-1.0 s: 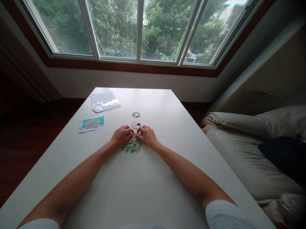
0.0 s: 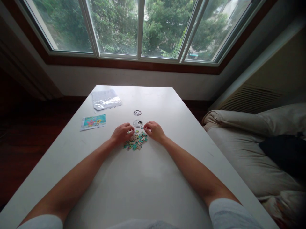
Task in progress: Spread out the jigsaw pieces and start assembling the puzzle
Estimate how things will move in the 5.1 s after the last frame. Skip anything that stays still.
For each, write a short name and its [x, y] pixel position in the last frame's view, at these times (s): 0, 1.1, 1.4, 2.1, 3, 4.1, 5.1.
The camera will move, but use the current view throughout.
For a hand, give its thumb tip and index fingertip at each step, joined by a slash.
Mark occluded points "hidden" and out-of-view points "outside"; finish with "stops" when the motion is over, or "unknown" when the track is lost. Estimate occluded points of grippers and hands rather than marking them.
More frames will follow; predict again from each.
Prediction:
left hand: [133, 132]/[134, 132] [132, 130]/[133, 131] [125, 126]/[127, 126] [124, 127]/[127, 127] [123, 130]/[125, 131] [130, 139]/[131, 138] [130, 137]/[130, 137]
right hand: [144, 129]/[145, 129] [150, 130]/[150, 129] [145, 138]/[147, 137] [150, 141]/[148, 138] [151, 139]/[150, 138] [152, 134]/[152, 134] [149, 137]/[149, 138]

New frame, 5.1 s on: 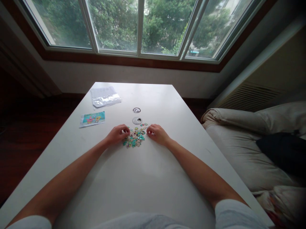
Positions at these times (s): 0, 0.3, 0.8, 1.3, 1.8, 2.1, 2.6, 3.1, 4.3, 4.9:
left hand: [129, 134]/[129, 134] [128, 130]/[127, 130] [125, 130]/[125, 131] [126, 131]/[126, 132] [126, 132]/[127, 133] [129, 136]/[127, 135] [126, 132]/[125, 132] [126, 133]/[126, 133] [128, 132]/[130, 132] [118, 127]/[120, 127]
right hand: [148, 134]/[148, 134] [148, 132]/[146, 133] [144, 128]/[143, 128] [145, 129]/[144, 128] [145, 129]/[144, 128] [148, 127]/[147, 127] [142, 135]/[142, 135] [141, 139]/[141, 137] [141, 142]/[140, 141] [140, 129]/[141, 129]

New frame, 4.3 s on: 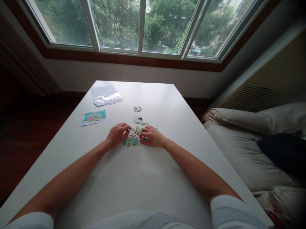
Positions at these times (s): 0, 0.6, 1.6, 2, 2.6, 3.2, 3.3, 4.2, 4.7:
left hand: [128, 131]/[130, 130] [119, 126]/[121, 126] [125, 128]/[125, 127] [131, 136]/[131, 135] [123, 128]/[122, 129] [123, 130]/[119, 131] [123, 129]/[119, 131] [123, 140]/[123, 139] [122, 139]/[124, 140]
right hand: [141, 141]/[141, 140] [141, 128]/[142, 128] [136, 134]/[135, 133] [137, 139]/[136, 136] [150, 120]/[150, 120] [143, 127]/[142, 127] [136, 133]/[136, 132] [133, 140]/[133, 139] [134, 141]/[134, 140]

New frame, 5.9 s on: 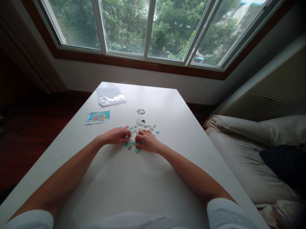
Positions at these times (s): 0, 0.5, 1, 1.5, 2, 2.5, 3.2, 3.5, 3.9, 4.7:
left hand: [127, 140]/[129, 139] [131, 141]/[131, 138] [121, 127]/[117, 127] [121, 128]/[119, 127] [120, 126]/[120, 126] [122, 125]/[123, 123] [134, 137]/[140, 134] [133, 136]/[139, 134] stops
right hand: [136, 146]/[137, 142] [136, 145]/[137, 143] [155, 123]/[155, 123] [158, 123]/[158, 123] [154, 124]/[152, 122] [149, 126]/[148, 125] [141, 135]/[140, 134] [141, 137]/[141, 136] [141, 136]/[142, 137] [145, 136]/[145, 135]

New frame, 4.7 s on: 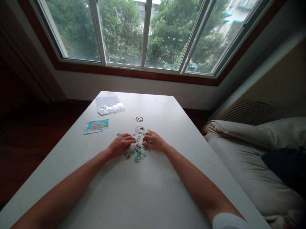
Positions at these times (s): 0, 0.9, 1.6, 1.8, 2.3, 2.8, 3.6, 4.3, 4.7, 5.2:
teal jigsaw piece: hidden hidden hidden hidden hidden hidden [149, 136] [155, 132] [158, 132] [155, 132]
right hand: [144, 145]/[144, 143] [151, 143]/[151, 141] [151, 144]/[150, 141] [148, 146]/[148, 142] [147, 146]/[147, 143] [155, 133]/[156, 132] [148, 140]/[148, 137] [154, 133]/[155, 131] [160, 132]/[160, 131] [157, 134]/[157, 132]

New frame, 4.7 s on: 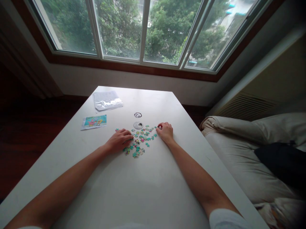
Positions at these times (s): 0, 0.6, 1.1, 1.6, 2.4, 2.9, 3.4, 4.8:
left hand: [130, 141]/[135, 139] [130, 141]/[135, 139] [130, 141]/[134, 139] [130, 141]/[134, 139] [121, 131]/[122, 132] [123, 133]/[126, 130] [125, 136]/[129, 133] [130, 143]/[130, 143]
right hand: [158, 128]/[159, 127] [156, 129]/[156, 128] [149, 135]/[149, 133] [145, 141]/[146, 138] [158, 128]/[160, 127] [155, 128]/[156, 130] [140, 149]/[145, 148] [149, 147]/[148, 146]

